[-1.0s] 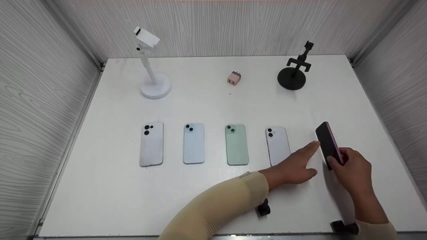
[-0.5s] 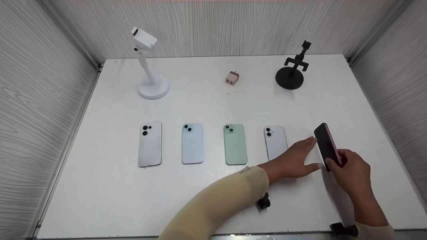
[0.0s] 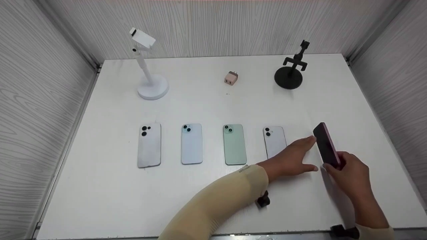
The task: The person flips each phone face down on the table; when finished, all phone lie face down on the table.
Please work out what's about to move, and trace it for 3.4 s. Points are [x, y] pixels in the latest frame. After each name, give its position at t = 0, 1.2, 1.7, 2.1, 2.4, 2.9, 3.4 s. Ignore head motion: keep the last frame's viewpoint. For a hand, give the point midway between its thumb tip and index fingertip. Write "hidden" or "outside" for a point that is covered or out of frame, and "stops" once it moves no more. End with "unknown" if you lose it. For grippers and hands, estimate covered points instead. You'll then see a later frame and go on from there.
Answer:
left hand: [313, 148] [312, 153] [308, 155] [307, 159] [307, 162] stops

